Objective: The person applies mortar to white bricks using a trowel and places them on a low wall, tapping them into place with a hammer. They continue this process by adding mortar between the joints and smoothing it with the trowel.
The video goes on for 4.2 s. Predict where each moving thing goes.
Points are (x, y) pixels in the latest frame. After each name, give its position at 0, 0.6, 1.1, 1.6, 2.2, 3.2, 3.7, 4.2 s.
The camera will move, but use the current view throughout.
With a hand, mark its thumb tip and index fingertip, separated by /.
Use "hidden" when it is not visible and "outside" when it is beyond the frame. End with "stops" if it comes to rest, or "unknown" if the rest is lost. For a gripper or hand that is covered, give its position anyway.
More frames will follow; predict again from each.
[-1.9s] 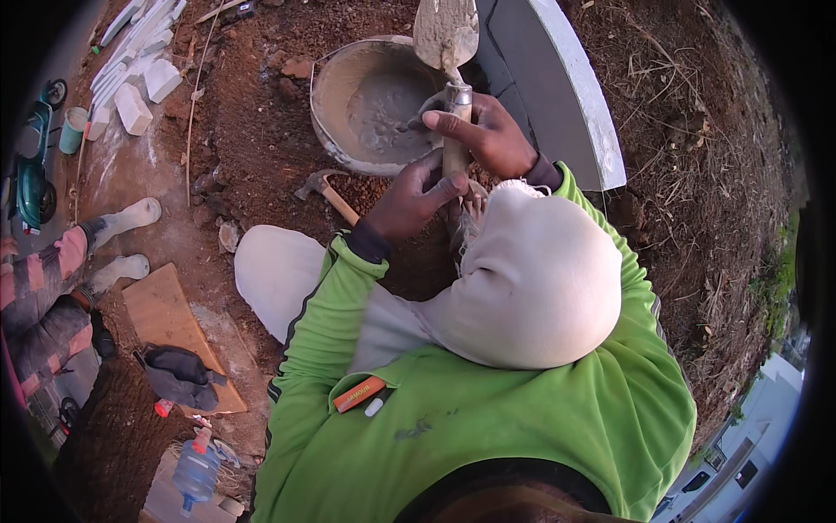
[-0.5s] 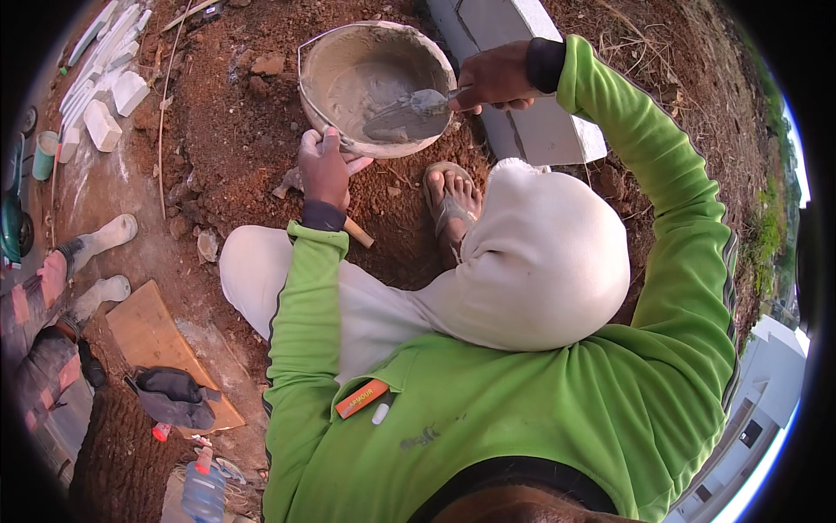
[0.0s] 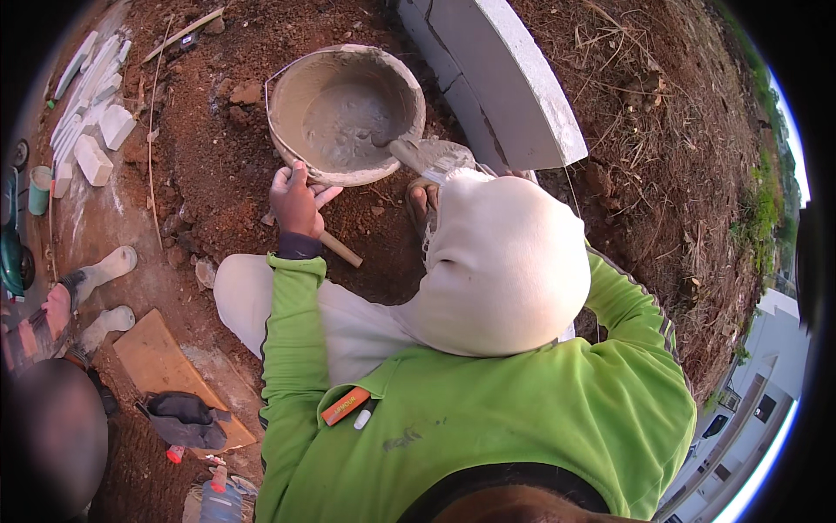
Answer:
metal trowel with wooden handle: (441, 160) (483, 162) (441, 71) (432, 62) (432, 39) (445, 91) (499, 190) (486, 160)
mortar bucket with wire handle: (346, 115) (343, 117) (342, 117) (337, 121) (335, 119) (324, 120) stops
left hand: (300, 163)/(309, 167) (295, 165)/(304, 169) (289, 167)/(298, 167) (283, 173)/(290, 173) (282, 171)/(286, 168) (275, 176)/(274, 171) (274, 173)/(271, 165) (278, 169)/(280, 165)
right hand: (493, 203)/(488, 170) (518, 189)/(513, 175) (431, 79)/(442, 80) (424, 70)/(435, 69) (426, 45)/(434, 46) (438, 100)/(450, 99) (491, 211)/(502, 205) (475, 188)/(489, 176)

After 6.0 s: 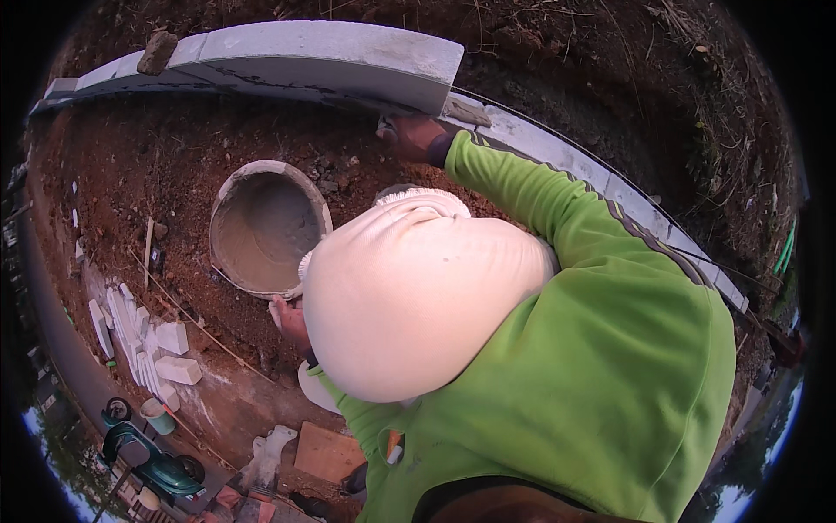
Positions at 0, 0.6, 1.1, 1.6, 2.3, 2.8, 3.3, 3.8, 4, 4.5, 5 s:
metal trowel with wooden handle: (380, 115) (426, 142) (354, 137) (465, 143) (697, 380) (717, 310) (718, 270) (678, 354) (673, 345) (649, 296) (692, 320)
mortar bucket with wire handle: (270, 229) (273, 230) (285, 232) (240, 238) (444, 350) (552, 329) (565, 319) (551, 311) (546, 308) (573, 302) (514, 289)
left hand: (276, 297)/(272, 285) (260, 296)/(266, 281) (213, 263)/(219, 265) (228, 248)/(255, 255) (420, 390)/(425, 389) (552, 371)/(541, 365) (576, 345)/(585, 349) (560, 351)/(565, 349) (561, 342)/(559, 340) (544, 367)/(550, 379) (455, 359)/(455, 361)
right hand: (385, 136)/(388, 120) (460, 189)/(462, 162) (380, 178)/(395, 171) (481, 214)/(489, 185) (688, 419)/(692, 414) (721, 351)/(719, 347) (724, 316)/(726, 310) (699, 419)/(685, 393) (693, 401)/(682, 389) (679, 364)/(655, 330) (707, 386)/(677, 369)

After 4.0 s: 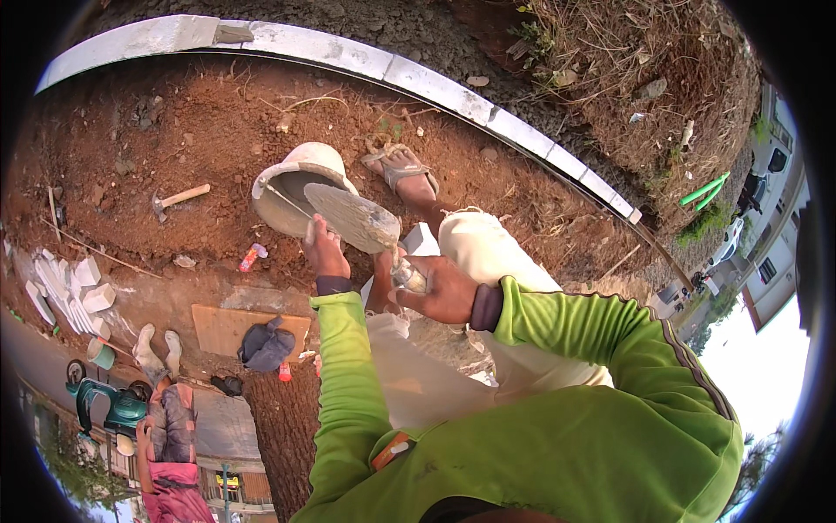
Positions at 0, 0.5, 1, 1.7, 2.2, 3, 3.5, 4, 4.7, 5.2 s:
metal trowel with wooden handle: (374, 235) (293, 194) (302, 224) (320, 147) (341, 147) (343, 182) (321, 130) (288, 34) (362, 61) (351, 133)
mortar bucket with wire handle: (302, 188) (318, 183) (295, 170) (317, 163) (317, 167) (313, 174) (304, 175) (300, 171) (312, 170) (322, 170)
left hand: (314, 217)/(321, 215) (282, 241)/(297, 250) (241, 235)/(248, 236) (263, 196)/(269, 181) (254, 183)/(268, 176) (247, 196)/(259, 180) (239, 205)/(249, 191) (234, 205)/(243, 189) (248, 192)/(259, 176) (266, 171)/(277, 164)
right hand: (393, 298)/(394, 281) (335, 258)/(322, 222) (356, 290)/(334, 263) (360, 172)/(366, 140) (364, 150)/(368, 138) (361, 181)/(364, 171) (347, 116)/(350, 134) (318, 57)/(316, 46) (378, 74)/(382, 62) (382, 137)/(376, 118)

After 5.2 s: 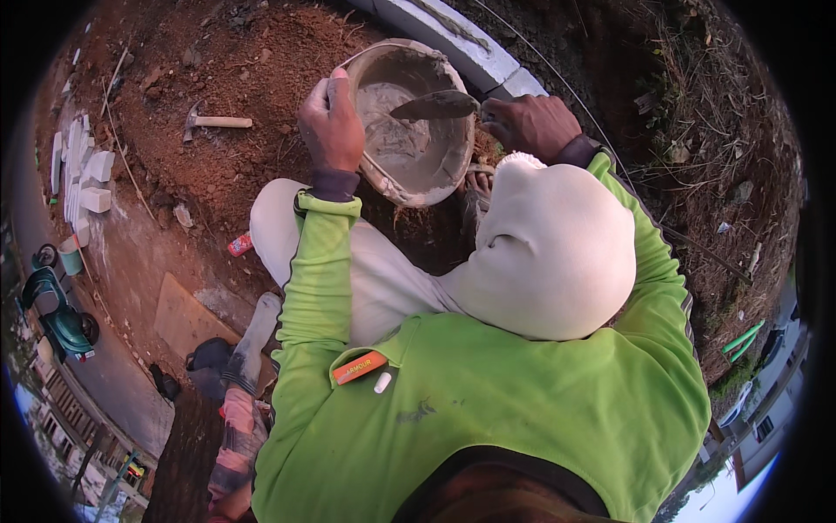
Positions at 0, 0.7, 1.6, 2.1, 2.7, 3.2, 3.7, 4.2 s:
metal trowel with wooden handle: (455, 107) (425, 159) (518, 71) (546, 102) (442, 128) (426, 144) (535, 79) (573, 131)
mortar bucket with wire handle: (402, 123) (395, 124) (378, 131) (385, 131) (407, 122) (395, 127) (389, 124) (380, 127)
left hand: (336, 73)/(351, 87) (307, 83)/(329, 85) (282, 104)/(299, 99) (295, 97)/(316, 97) (334, 79)/(348, 99) (311, 91)/(334, 100) (302, 93)/(322, 95) (293, 99)/(306, 95)
right hand: (492, 126)/(491, 105) (470, 164)/(469, 174) (533, 102)/(541, 95) (548, 139)/(559, 129) (464, 152)/(463, 131) (485, 173)/(477, 170) (543, 103)/(553, 102) (575, 165)/(585, 159)

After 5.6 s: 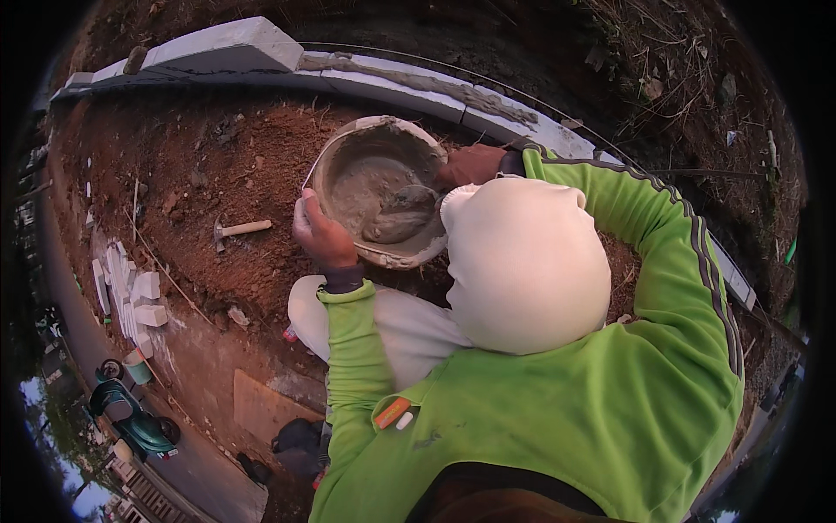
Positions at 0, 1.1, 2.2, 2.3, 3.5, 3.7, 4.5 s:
metal trowel with wooden handle: (415, 204) (437, 72) (419, 162) (416, 168) (559, 139) (558, 138) (378, 239)
mortar bucket with wire handle: (380, 192) (374, 196) (375, 192) (380, 188) (369, 193) (367, 194) (361, 198)
left hand: (303, 192)/(325, 193) (291, 198)/(310, 192) (295, 199)/(305, 191) (298, 192)/(313, 185) (281, 204)/(287, 196) (282, 206)/(289, 197) (277, 212)/(285, 207)
right hand: (471, 271)/(465, 263) (458, 88)/(466, 88) (472, 177)/(471, 159) (462, 190)/(463, 175) (574, 177)/(581, 163) (573, 175)/(580, 160) (537, 133)/(538, 126)

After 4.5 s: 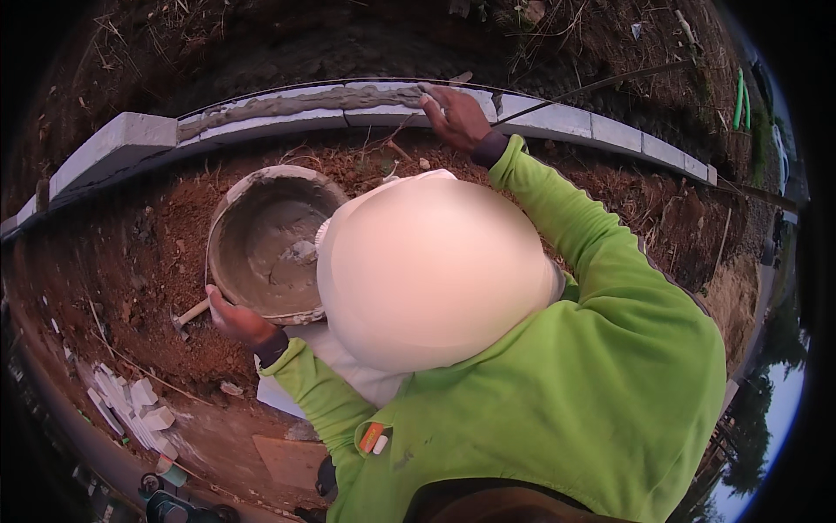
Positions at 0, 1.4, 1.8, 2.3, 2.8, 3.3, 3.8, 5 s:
metal trowel with wooden handle: (300, 251) (300, 251) (300, 251) (300, 251) (300, 251) (300, 251) (300, 251) (277, 270)
mortar bucket with wire handle: (277, 245) (274, 284) stops
large white brick: (282, 394) (282, 394) (324, 399) (328, 404) (315, 462) (303, 480) (323, 515) (322, 512)
left hand: (209, 290)/(217, 279) (238, 332)/(242, 324) (306, 383)/(316, 354) (306, 385)/(308, 361) (340, 483)/(333, 462) (356, 509)/(337, 477) outside (344, 501)/outside
right hand: (425, 104)/(426, 96) (275, 270)/(283, 254) (183, 239)/(197, 245) (169, 216)/(183, 225) (148, 302)/(158, 303) (283, 474)/(242, 492) outside (283, 257)/(279, 254)

